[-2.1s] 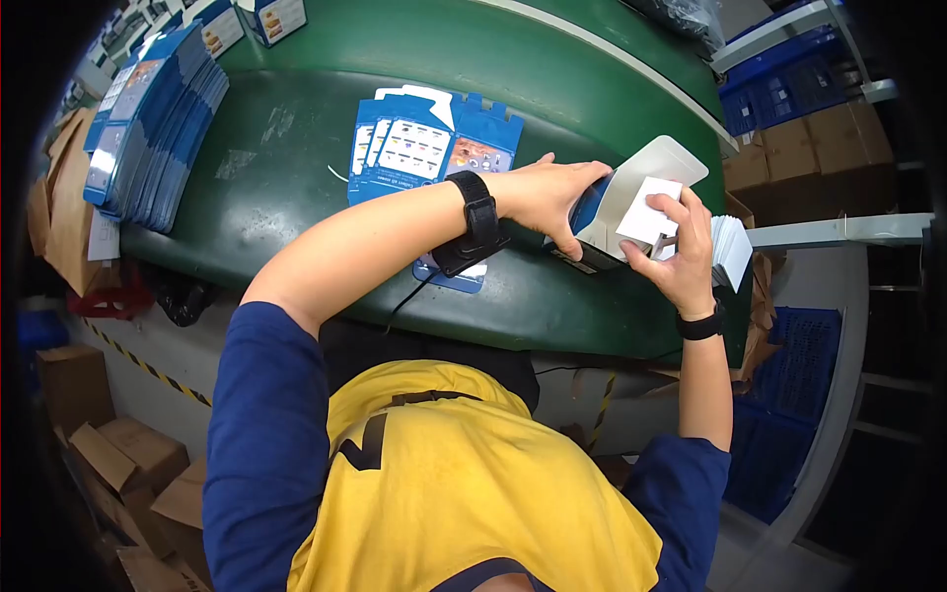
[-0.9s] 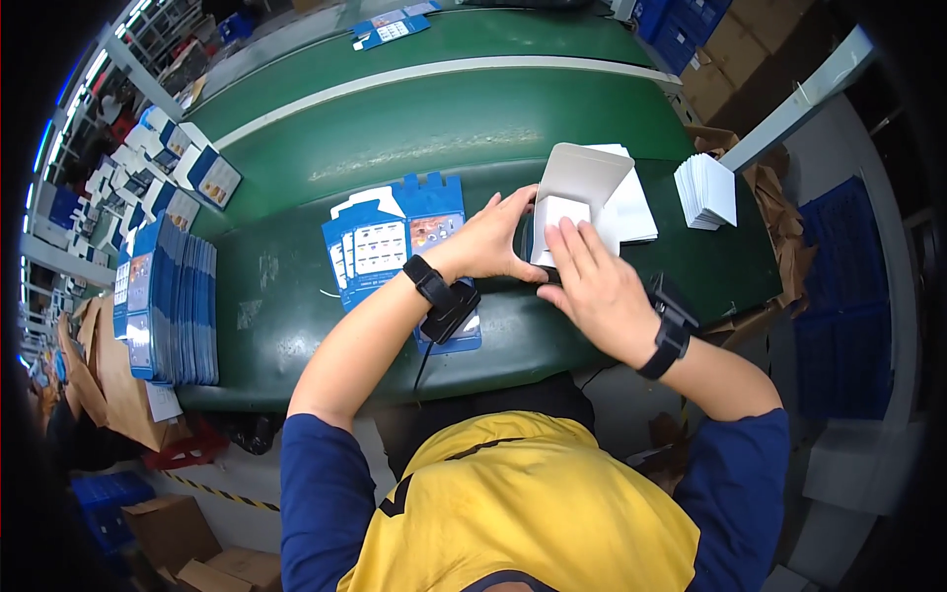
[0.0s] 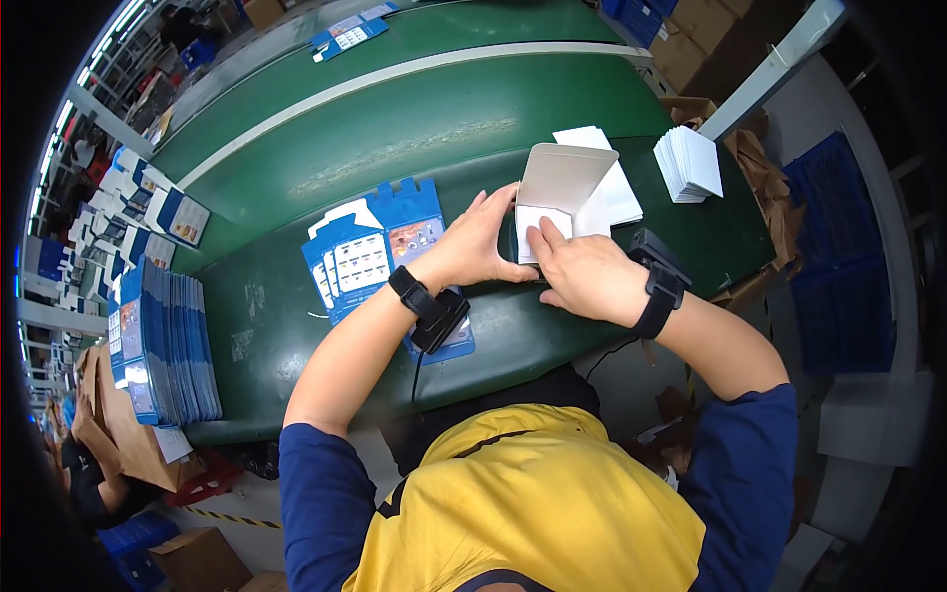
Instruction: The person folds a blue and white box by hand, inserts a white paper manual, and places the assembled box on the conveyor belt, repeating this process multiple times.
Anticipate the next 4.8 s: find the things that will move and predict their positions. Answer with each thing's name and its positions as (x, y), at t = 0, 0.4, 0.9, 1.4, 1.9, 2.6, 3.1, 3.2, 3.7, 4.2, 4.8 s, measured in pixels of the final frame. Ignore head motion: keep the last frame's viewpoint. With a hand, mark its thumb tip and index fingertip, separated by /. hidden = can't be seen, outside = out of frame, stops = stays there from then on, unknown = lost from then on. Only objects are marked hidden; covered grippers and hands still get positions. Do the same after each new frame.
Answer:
right hand: (548, 289)/(536, 227) (578, 241)/(550, 204) (574, 249)/(553, 245) (567, 248)/(541, 247) (586, 246)/(582, 242) (549, 245)/(531, 248) (544, 251)/(534, 239) (538, 252)/(529, 240) (578, 250)/(544, 226) (598, 255)/(609, 193) (560, 239)/(542, 237)

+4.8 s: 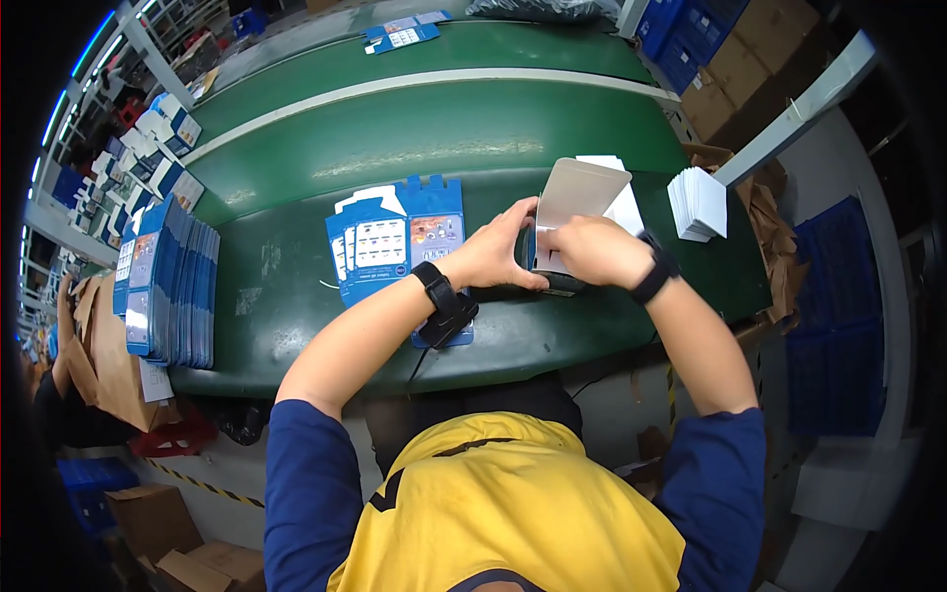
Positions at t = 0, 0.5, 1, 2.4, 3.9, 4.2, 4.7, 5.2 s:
blue and white box: (570, 231) (381, 86) (265, 142) stops
folded white paper insert: (552, 252) (397, 99) (352, 116) hidden hidden hidden hidden hidden
blue and white box: (410, 249) (410, 249) (410, 249) (513, 283) (471, 344) (491, 350) (456, 361) (432, 345)
left hand: (543, 288)/(540, 200) (393, 130)/(368, 72) (342, 172)/(321, 135) (487, 407)/(452, 260) (458, 376)/(418, 331) (492, 365)/(511, 368) (472, 362)/(468, 357) (457, 368)/(449, 338)
right hand: (568, 254)/(550, 251) (640, 317)/(635, 306) (539, 259)/(540, 217) (500, 281)/(534, 211) (496, 376)/(510, 260) (593, 357)/(544, 227) (526, 340)/(525, 299) (462, 353)/(453, 280)

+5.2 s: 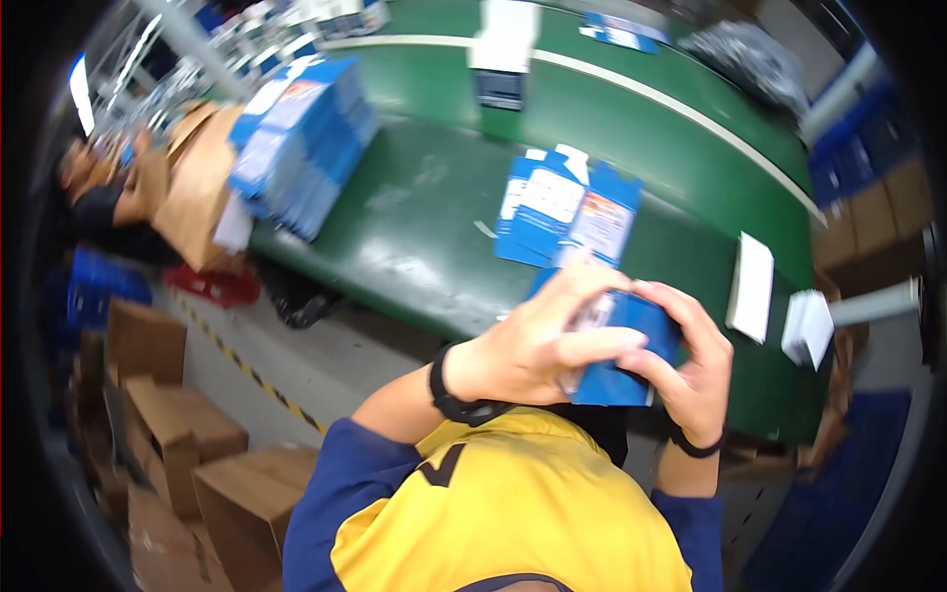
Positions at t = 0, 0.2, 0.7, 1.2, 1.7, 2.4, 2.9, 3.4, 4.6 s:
blue and white box: (614, 340) (744, 324) (724, 351) (736, 364) (700, 371) (707, 320) (693, 109) (682, 106) (682, 106)
blue and white box: (577, 212) (577, 212) (577, 212) (577, 212) (577, 212) (577, 212) (582, 226) (577, 243) (626, 345)
left hand: (600, 368)/(638, 343) (603, 388)/(630, 332) (603, 393)/(634, 322) (594, 375)/(599, 346) (627, 409)/(597, 273) (614, 352)/(628, 375) (554, 233)/(544, 184) (547, 258)/(544, 179) (588, 349)/(599, 261)
right hand: (618, 358)/(647, 291) (614, 357)/(641, 293) (627, 348)/(642, 296) (690, 308)/(677, 285) (660, 325)/(658, 288) (789, 311)/(718, 249) (670, 158)/(714, 114) (609, 263)/(639, 230) (630, 449)/(697, 256)

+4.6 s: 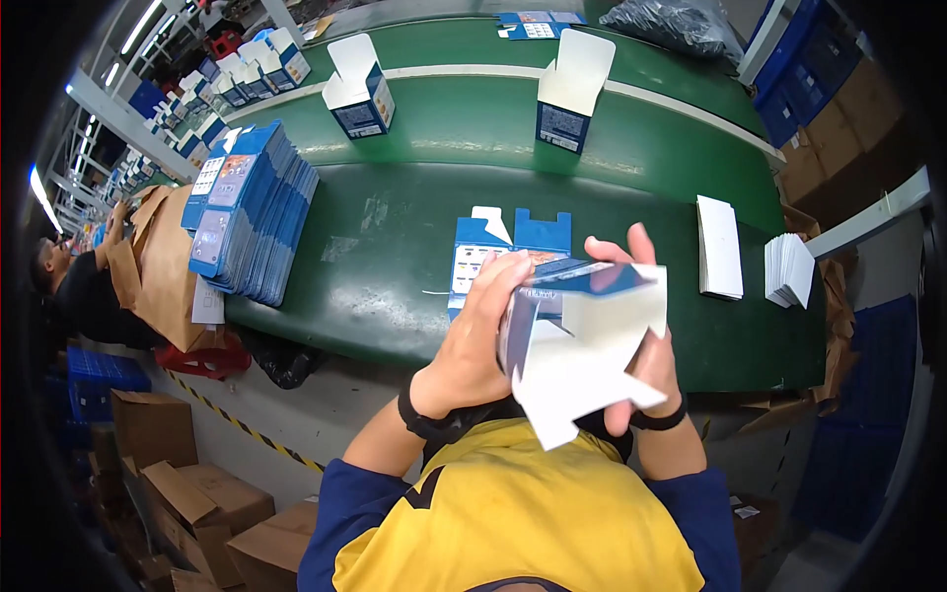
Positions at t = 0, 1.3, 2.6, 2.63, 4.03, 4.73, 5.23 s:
blue and white box: (582, 337) (561, 360) (610, 361) (609, 359) (561, 101) stops
blue and white box: (507, 249) (507, 249) (507, 249) (507, 249) (641, 249) (644, 343) (601, 355)
thin white strap: (435, 293) (435, 293) (435, 293) (435, 293) (435, 293) (366, 402) hidden
left hand: (547, 349)/(528, 265) (556, 391)/(550, 337) (590, 392)/(586, 290) (586, 387)/(589, 309) (491, 316)/(507, 291) (359, 403)/(352, 400) (324, 386)/(313, 358)
right hand: (602, 440)/(632, 230) (567, 358)/(571, 301) (677, 287)/(660, 245) (692, 292)/(669, 240) (688, 255)/(708, 226) (701, 328)/(713, 297) (677, 337)/(686, 305)

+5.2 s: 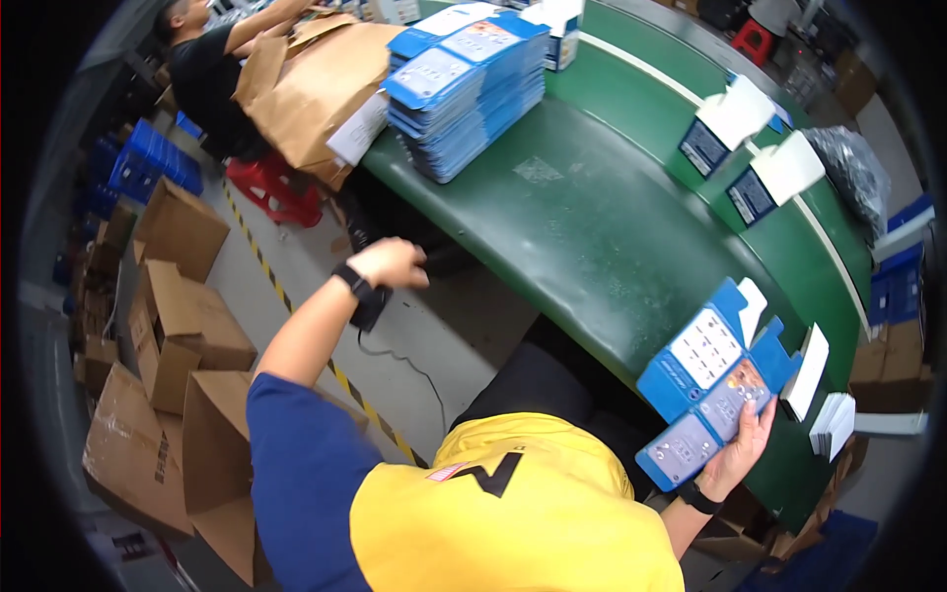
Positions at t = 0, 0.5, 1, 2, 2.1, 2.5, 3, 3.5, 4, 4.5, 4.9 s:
blue and white box: (715, 380) (756, 337) (802, 375) (792, 389) (785, 387) (803, 396) (788, 394) (792, 417) (818, 422) (793, 426) (803, 387)
left hand: (422, 280)/(420, 249) (748, 293)/(715, 236) (729, 449)/(778, 339) (715, 399)/(754, 390) (714, 399)/(754, 386) (729, 421)/(796, 377) (716, 439)/(791, 353) (714, 447)/(793, 365) (741, 429)/(796, 352) (725, 430)/(784, 369) (726, 411)/(754, 433)
right hand: (753, 401)/(765, 382) (733, 409)/(740, 396) (756, 413)/(804, 334) (779, 411)/(805, 361) (753, 392)/(795, 361) (746, 419)/(786, 386) (739, 395)/(769, 348) (741, 406)/(777, 354) (823, 416)/(836, 375) (807, 382)/(806, 344) (825, 410)/(796, 347)

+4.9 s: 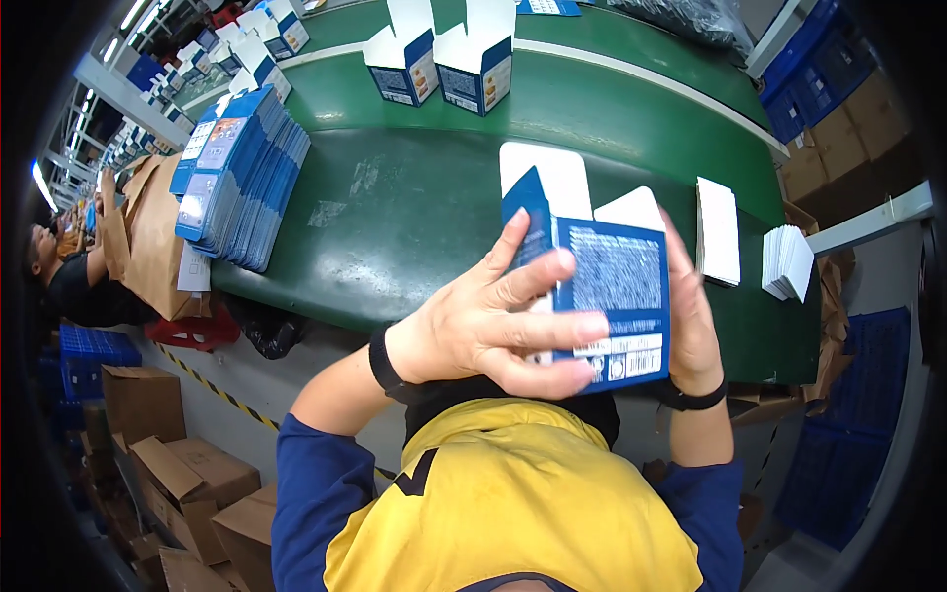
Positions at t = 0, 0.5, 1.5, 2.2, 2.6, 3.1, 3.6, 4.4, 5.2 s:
blue and white box: (595, 289) (570, 50) (537, 53) stops
stack of flat blue boxes: (222, 163) (222, 163) (223, 169) (328, 162) (522, 239) (526, 233) (550, 231) stops
blue and white box: hidden hidden (227, 162) (345, 150) (525, 233) (524, 222) (576, 221) (622, 257) (700, 371)
left hand: (561, 346)/(580, 368) (321, 200)/(288, 129) (247, 213)/(235, 219) (398, 293)/(356, 252) (514, 349)/(510, 313) (496, 230)/(455, 191) (512, 249)/(499, 195) (614, 249)/(576, 183) (639, 352)/(680, 270)
right hand: (708, 281)/(642, 217) (566, 91)/(602, 44) (243, 198)/(255, 165) (416, 223)/(416, 160) (572, 299)/(590, 253) (555, 254)/(588, 208) (607, 265)/(641, 209) (622, 318)/(678, 233) (685, 487)/(808, 281)

